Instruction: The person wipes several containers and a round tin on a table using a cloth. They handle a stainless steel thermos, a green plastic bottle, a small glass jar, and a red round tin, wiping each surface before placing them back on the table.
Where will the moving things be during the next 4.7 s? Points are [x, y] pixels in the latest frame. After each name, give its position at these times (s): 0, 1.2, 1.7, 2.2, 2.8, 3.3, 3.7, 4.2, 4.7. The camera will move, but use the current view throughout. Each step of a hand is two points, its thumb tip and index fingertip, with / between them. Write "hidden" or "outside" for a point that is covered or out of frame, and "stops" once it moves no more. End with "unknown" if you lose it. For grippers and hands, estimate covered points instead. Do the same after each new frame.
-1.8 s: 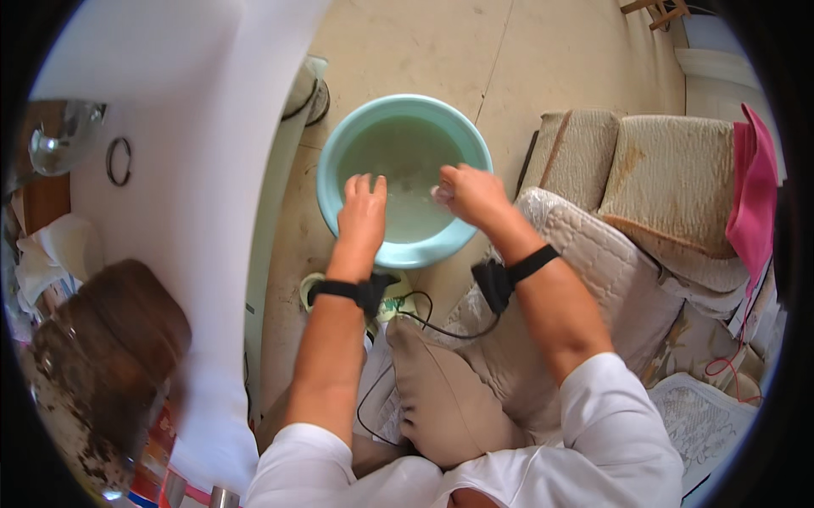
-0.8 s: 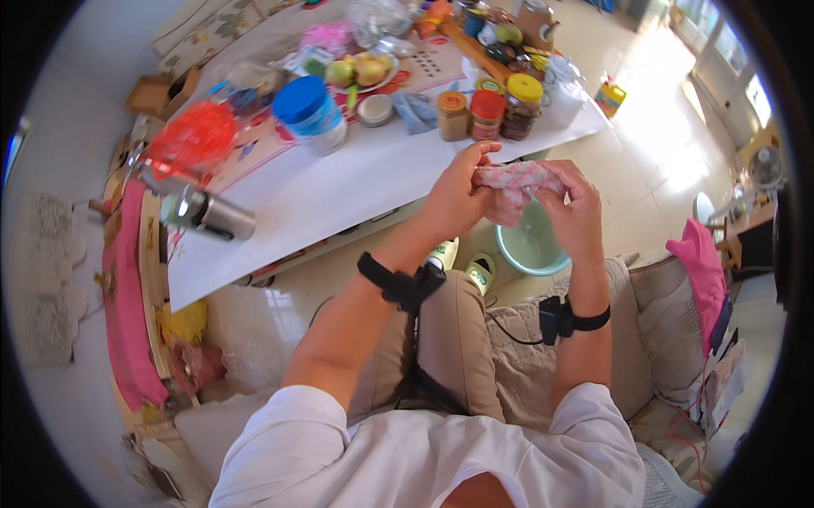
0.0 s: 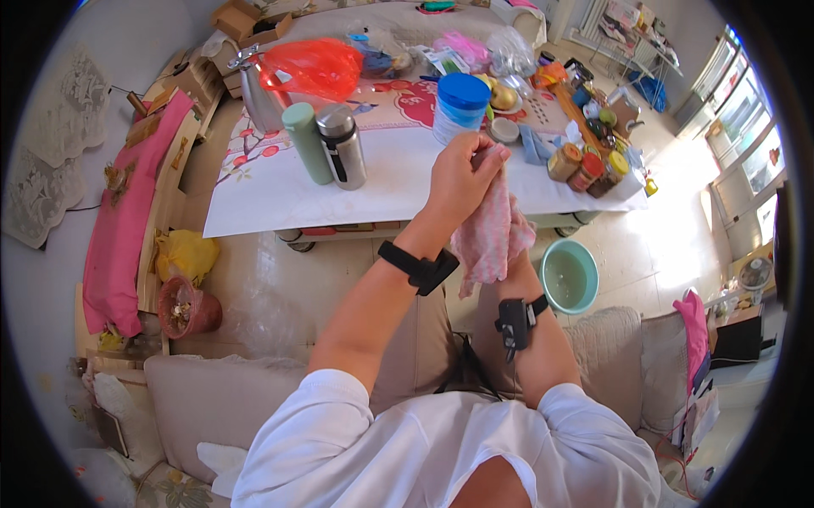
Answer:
pink patterned cloth: [490, 229] [477, 216] [395, 217] [250, 227] [279, 167] [313, 201] [343, 216] [325, 217] [326, 225]
left hand: [499, 158]/[488, 144] [490, 232]/[471, 199] [400, 212]/[398, 204] [242, 216]/[235, 209] [281, 168]/[269, 157] [302, 200]/[315, 178] [330, 236]/[340, 218] [301, 207]/[316, 194] [307, 208]/[318, 185]
right hand: [481, 197]/[478, 171] [482, 192]/[461, 192] [403, 218]/[386, 209] [351, 180]/[381, 144] [347, 175]/[368, 138] [353, 242]/[346, 251] [356, 211]/[335, 214] [367, 223]/[351, 226] [434, 198]/[409, 195]

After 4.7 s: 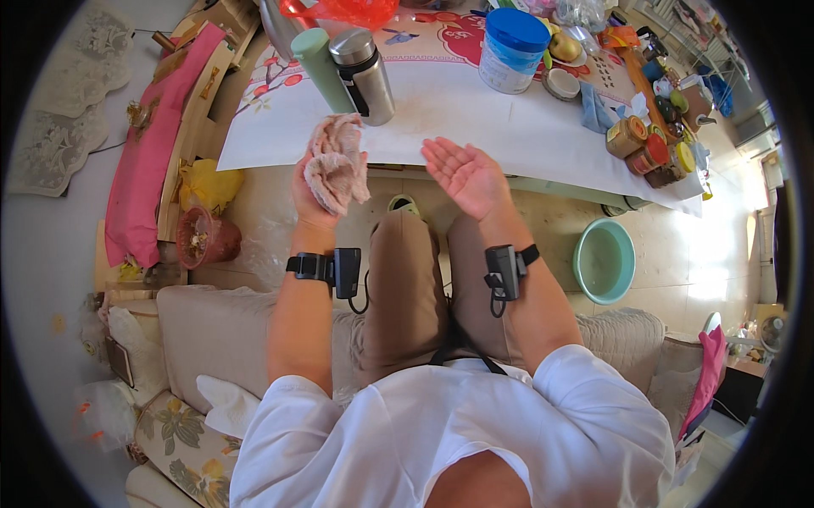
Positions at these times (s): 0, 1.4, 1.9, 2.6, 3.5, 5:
pink patterned cloth: [336, 165] [567, 184] [335, 112] [399, 60] [405, 102] [407, 102]
stainless steel thermos with black strap: [364, 77] [364, 77] [364, 77] [413, 67] [425, 83] [428, 81]
left hand: [313, 146]/[330, 119] [568, 154]/[584, 163] [310, 99]/[322, 78] [450, 77]/[454, 50] [388, 77]/[403, 72] [446, 128]/[409, 91]
right hand: [469, 147]/[439, 139] [629, 221]/[639, 222] [424, 133]/[441, 94] [409, 102]/[419, 63] [437, 97]/[447, 43] [405, 60]/[408, 25]

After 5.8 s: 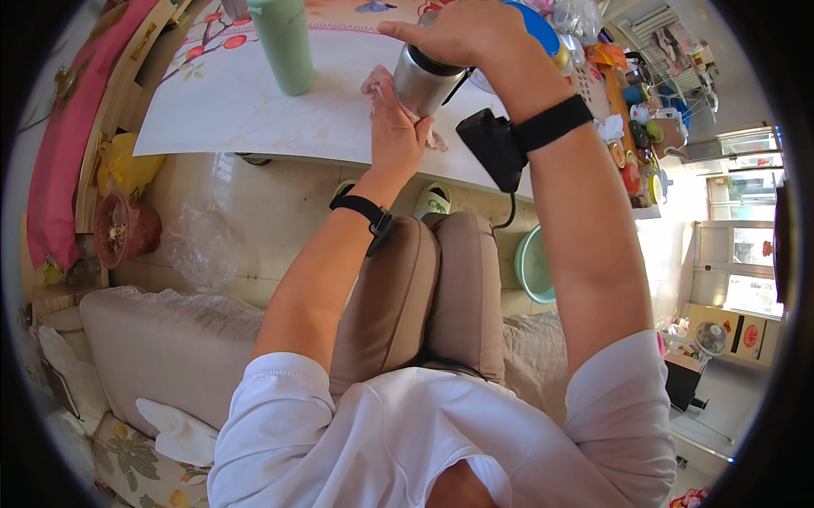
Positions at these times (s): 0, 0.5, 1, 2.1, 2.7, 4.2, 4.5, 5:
pink patterned cloth: [385, 91] [381, 71] [381, 75] [384, 70] [394, 130] [389, 141] stops
stainless steel thermos with black strap: [429, 71] [431, 61] [423, 62] [426, 52] [422, 73] [454, 82] [451, 80] [449, 73]
left hand: [432, 117]/[383, 73] [418, 90]/[387, 61] [432, 128]/[393, 79] [430, 99]/[403, 54] [393, 123]/[400, 77] [367, 135]/[364, 131] [360, 135]/[357, 132] [373, 137]/[369, 130]
right hand: [396, 35]/[440, 36] [420, 49]/[415, 3] [428, 49]/[426, 13] [431, 49]/[427, 15] [445, 56]/[417, 17] [456, 59]/[440, 13] [449, 54]/[447, 15] [441, 41]/[453, 12]

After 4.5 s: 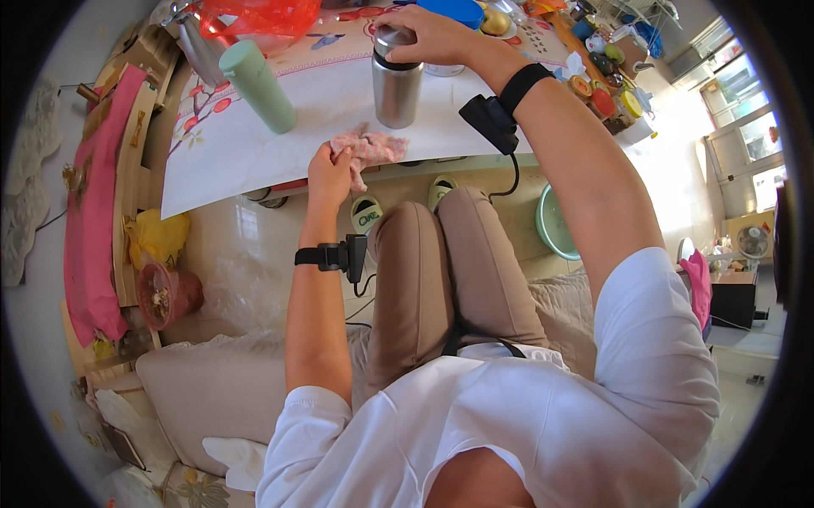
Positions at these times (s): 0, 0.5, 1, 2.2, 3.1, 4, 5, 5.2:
pink patterned cloth: [369, 150] [374, 150] [400, 118] [372, 53] [413, 24] [427, 107] [396, 86] [397, 75]
stainless steel thermos with black strap: [397, 76] [393, 71] [391, 64] [392, 53] [404, 88] [402, 64] [391, 67] [388, 64]
left hand: [347, 149]/[346, 148] [358, 146]/[355, 143] [399, 107]/[384, 114] [396, 60]/[364, 41] [423, 47]/[416, 27] [410, 95]/[407, 97] [383, 36]/[375, 28] [384, 34]/[375, 26]
right hand: [389, 57]/[378, 27] [378, 50]/[380, 22] [371, 50]/[384, 23] [382, 57]/[380, 27] [375, 84]/[385, 32] [420, 127]/[417, 105] [400, 47]/[379, 60] [405, 73]/[385, 62]

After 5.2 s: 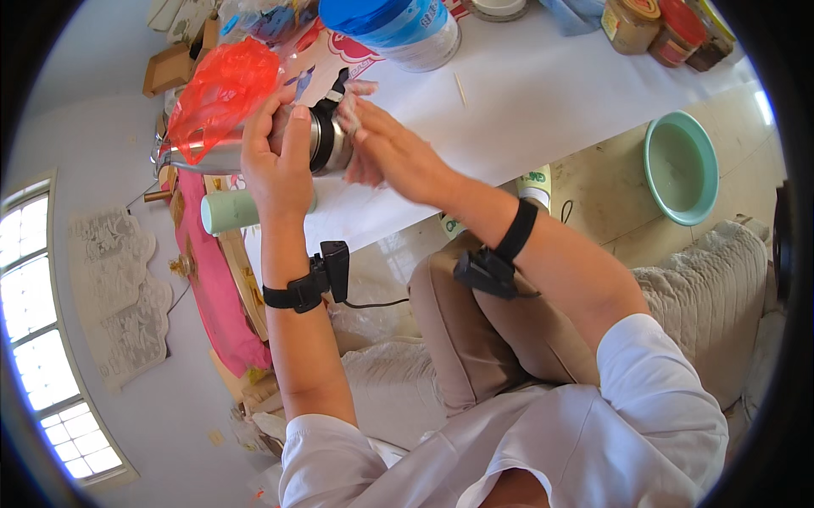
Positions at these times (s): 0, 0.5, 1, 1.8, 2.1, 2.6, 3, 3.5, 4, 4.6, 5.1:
pink patterned cloth: [356, 133] [348, 113] [392, 161] [349, 154] [322, 151] [382, 160] [426, 162] [356, 186] [339, 182] [386, 192] [362, 235]
stainless steel thermos with black strap: [331, 137] [327, 137] [331, 152] [331, 190] [321, 190] [337, 194] [327, 226] [315, 228] [310, 248] [303, 249] [286, 328]
left hand: [298, 110]/[290, 97] [301, 115]/[292, 102] [295, 135]/[277, 97] [292, 186]/[278, 159] [293, 185]/[277, 157] [302, 188]/[277, 157] [310, 254]/[260, 239] [322, 247]/[278, 228] [325, 278]/[270, 263] [318, 270]/[261, 265] [267, 330]/[226, 316]
right hand: [359, 131]/[337, 122] [343, 128]/[336, 112] [372, 127]/[362, 145] [354, 206]/[335, 179] [331, 161]/[331, 170] [386, 175]/[392, 177] [428, 141]/[418, 151] [336, 172]/[325, 171] [341, 206]/[325, 176] [356, 150]/[341, 172] [333, 266]/[348, 228]

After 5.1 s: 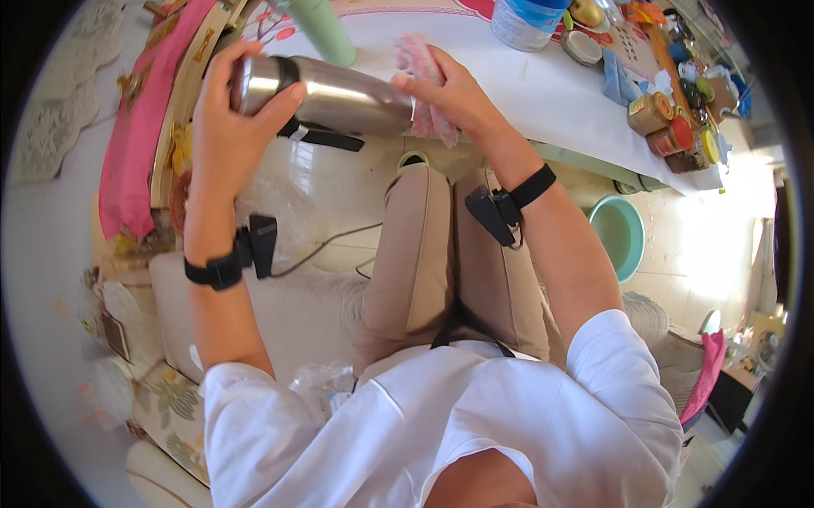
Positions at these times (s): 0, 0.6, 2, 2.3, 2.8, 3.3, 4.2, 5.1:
pink patterned cloth: [425, 89] hidden [585, 216] [594, 190] [612, 215] [625, 235] [573, 85] [494, 29]
stainless steel thermos with black strap: [324, 97] [312, 167] [488, 110] [517, 80] [526, 65] [573, 118] [508, 57] [435, 21]
left hand: [297, 88]/[264, 47] [349, 240]/[304, 157] [512, 139]/[493, 90] [539, 80]/[518, 52] [568, 59]/[525, 30] [594, 127]/[578, 98] [534, 105]/[486, 29] [351, 30]/[318, 17]
right hand: [392, 90]/[401, 84] [348, 246]/[359, 162] [599, 188]/[595, 185] [606, 177]/[605, 174] [558, 134]/[565, 128] [619, 233]/[627, 232] [560, 97]/[580, 42] [477, 22]/[493, 7]

